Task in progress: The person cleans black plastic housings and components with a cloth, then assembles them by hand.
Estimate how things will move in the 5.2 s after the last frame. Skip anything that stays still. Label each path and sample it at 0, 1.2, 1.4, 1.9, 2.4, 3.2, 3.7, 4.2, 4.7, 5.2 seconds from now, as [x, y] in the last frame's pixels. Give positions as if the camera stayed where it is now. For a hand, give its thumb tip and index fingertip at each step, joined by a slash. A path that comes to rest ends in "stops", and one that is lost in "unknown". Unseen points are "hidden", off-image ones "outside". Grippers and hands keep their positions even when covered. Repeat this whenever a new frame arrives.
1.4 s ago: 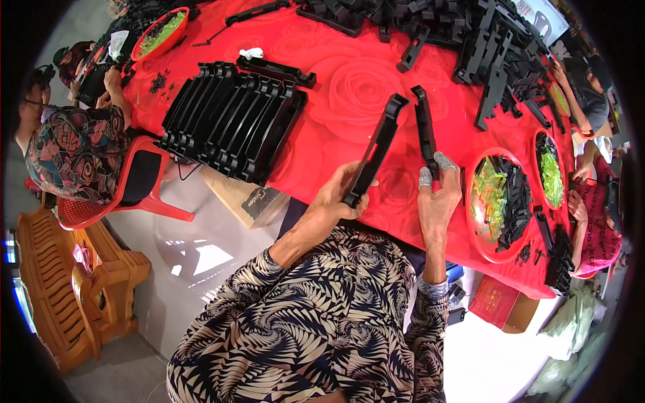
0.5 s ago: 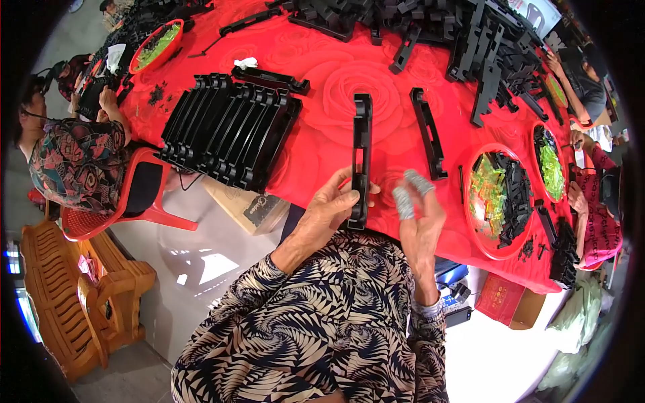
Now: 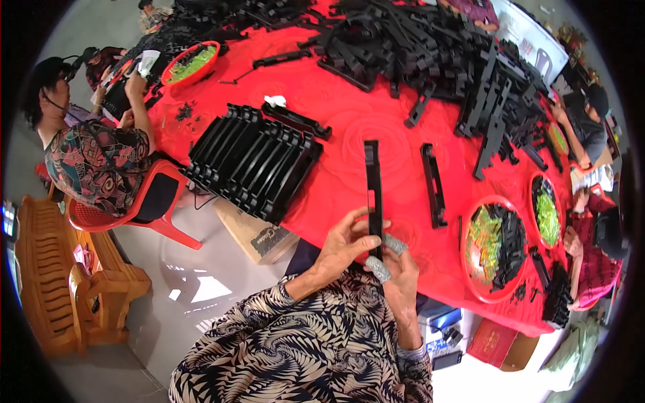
black plastic housing: [374, 199] [379, 264] [387, 266] [380, 246] [379, 251] [371, 261] stops
small yellow-green level vial: hidden hidden hidden hidden hidden [390, 268] [372, 262] [370, 264] [371, 264] hidden
left hand: [377, 241]/[375, 210] [362, 246]/[379, 248] [371, 261]/[383, 265] [361, 243]/[375, 249] [361, 248]/[372, 257] [355, 258]/[365, 266] stops
right hand: [372, 261]/[384, 238] [433, 224]/[425, 214] [431, 225]/[425, 217] [428, 264]/[438, 253] [471, 255]/[471, 248] [401, 265]/[409, 253] [380, 259]/[387, 252] [379, 263]/[385, 254] [380, 271]/[384, 259] [352, 283]/[374, 291]

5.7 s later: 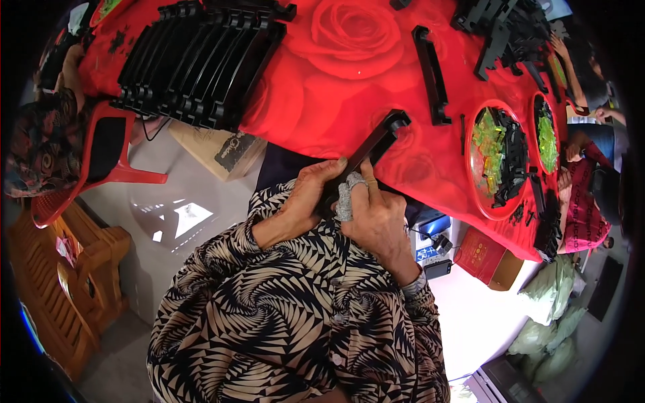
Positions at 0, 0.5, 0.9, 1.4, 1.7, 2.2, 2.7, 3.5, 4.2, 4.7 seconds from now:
black plastic housing: [361, 158] [364, 161] [360, 163] [358, 188] [357, 183] [360, 166] [364, 155] [357, 143] [361, 159] [360, 161]
small yellow-green level vial: hidden hidden hidden [364, 188] [364, 180] [363, 168] [362, 156] [359, 142] [363, 160] [363, 164]
left hand: [340, 162]/[352, 168] [345, 163]/[352, 171] [339, 163]/[350, 170] [349, 167]/[351, 187] [362, 156]/[359, 178] [357, 170]/[361, 159] [345, 148]/[350, 148] [342, 140]/[348, 134] [341, 140]/[349, 152] [338, 104]/[363, 141]
right hand: [351, 198]/[361, 201] [351, 204]/[361, 204] [337, 204]/[353, 197] [391, 191]/[396, 165] [387, 190]/[382, 166] [388, 178]/[386, 157] [437, 154]/[448, 138] [418, 157]/[433, 139] [388, 176]/[387, 148] [377, 175]/[380, 135]

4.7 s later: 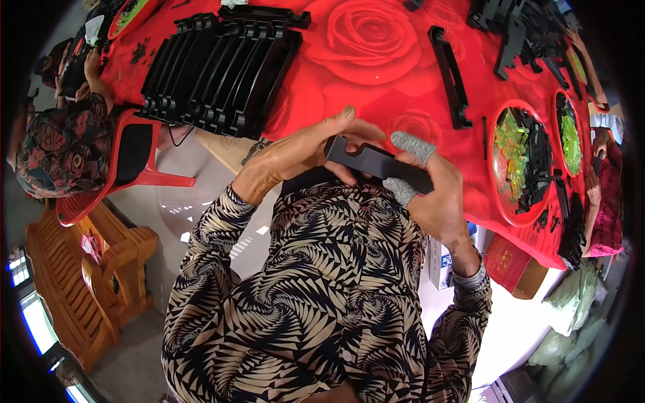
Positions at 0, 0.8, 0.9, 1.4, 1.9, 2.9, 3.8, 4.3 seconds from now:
black plastic housing: [379, 165] [381, 168] [381, 167] [393, 155] [397, 151] [405, 150] [397, 166] [397, 166]
small yellow-green level vial: [382, 169] [383, 176] [385, 181] hidden hidden hidden [397, 166] hidden
left hand: [355, 109]/[383, 145] [380, 127]/[385, 125] [378, 129]/[384, 124] [372, 172]/[384, 144] [376, 163]/[386, 154] [374, 159]/[385, 152] [364, 166]/[385, 142] [381, 163]/[383, 162]
right hand: [397, 179]/[399, 139] [394, 177]/[391, 145] [393, 183]/[397, 146] [413, 181]/[406, 152] [409, 165]/[404, 144] [413, 170]/[405, 150] [418, 190]/[423, 158] [425, 173]/[427, 127]

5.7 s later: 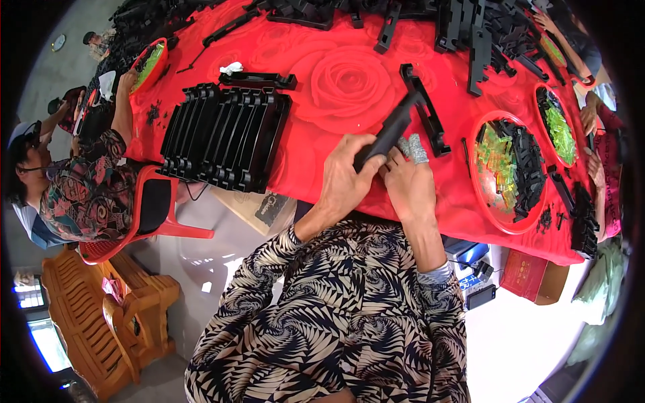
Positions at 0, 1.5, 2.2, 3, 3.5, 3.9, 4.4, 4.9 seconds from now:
black plastic housing: [388, 133] [354, 166] [361, 205] stops
small yellow-green level vial: hidden [400, 169] [382, 195] [359, 211] stops
left hand: [376, 159]/[373, 142] [331, 166]/[351, 178] [341, 205]/[358, 211] [345, 206]/[356, 212] stops
right hand: [414, 141]/[391, 135] [410, 171]/[414, 160] [394, 194]/[400, 181] [368, 206]/[370, 198] [370, 205]/[373, 198] [368, 208]/[373, 199] [374, 206]/[375, 196] [374, 206]/[374, 197]

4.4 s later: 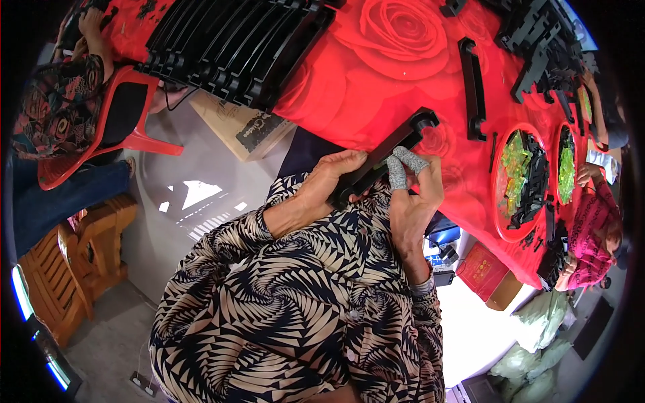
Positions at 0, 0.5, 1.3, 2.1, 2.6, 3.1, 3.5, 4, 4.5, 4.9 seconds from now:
black plastic housing: [382, 158] [382, 161] [385, 169] [383, 177] [404, 144] [392, 139] [392, 137] [392, 138] [401, 142] [400, 147]
small yellow-green level vial: [381, 164] [382, 167] [384, 172] hidden hidden hidden hidden hidden [401, 146] [397, 147]
left hand: [362, 152]/[372, 162] [361, 154]/[371, 166] [361, 156]/[371, 169] [394, 164]/[384, 178] [391, 148]/[399, 130] [381, 133]/[385, 122] [381, 132]/[385, 125] [383, 131]/[389, 126] [381, 133]/[385, 125] [372, 138]/[377, 130]
right hand: [395, 165]/[401, 155] [394, 165]/[397, 155] [401, 175]/[409, 163] [421, 197]/[414, 166] [421, 160]/[429, 139] [409, 164]/[410, 144] [407, 159]/[404, 134] [414, 164]/[406, 138] [420, 158]/[422, 134] [449, 166]/[463, 154]

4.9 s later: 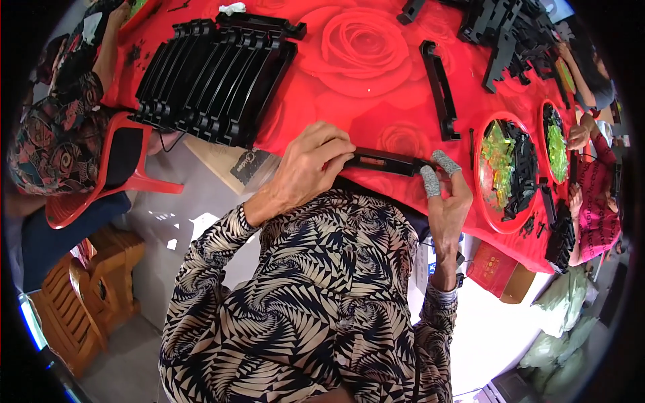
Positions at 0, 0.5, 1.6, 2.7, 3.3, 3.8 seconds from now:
left hand: [347, 157]/[350, 149] [346, 158]/[349, 151] [356, 161]/[365, 168] [356, 160]/[368, 161] stops
right hand: [428, 171]/[440, 156] [420, 167]/[430, 156] [476, 149]/[481, 143] [495, 169]/[493, 158] [486, 176]/[482, 170] [488, 181]/[480, 177]

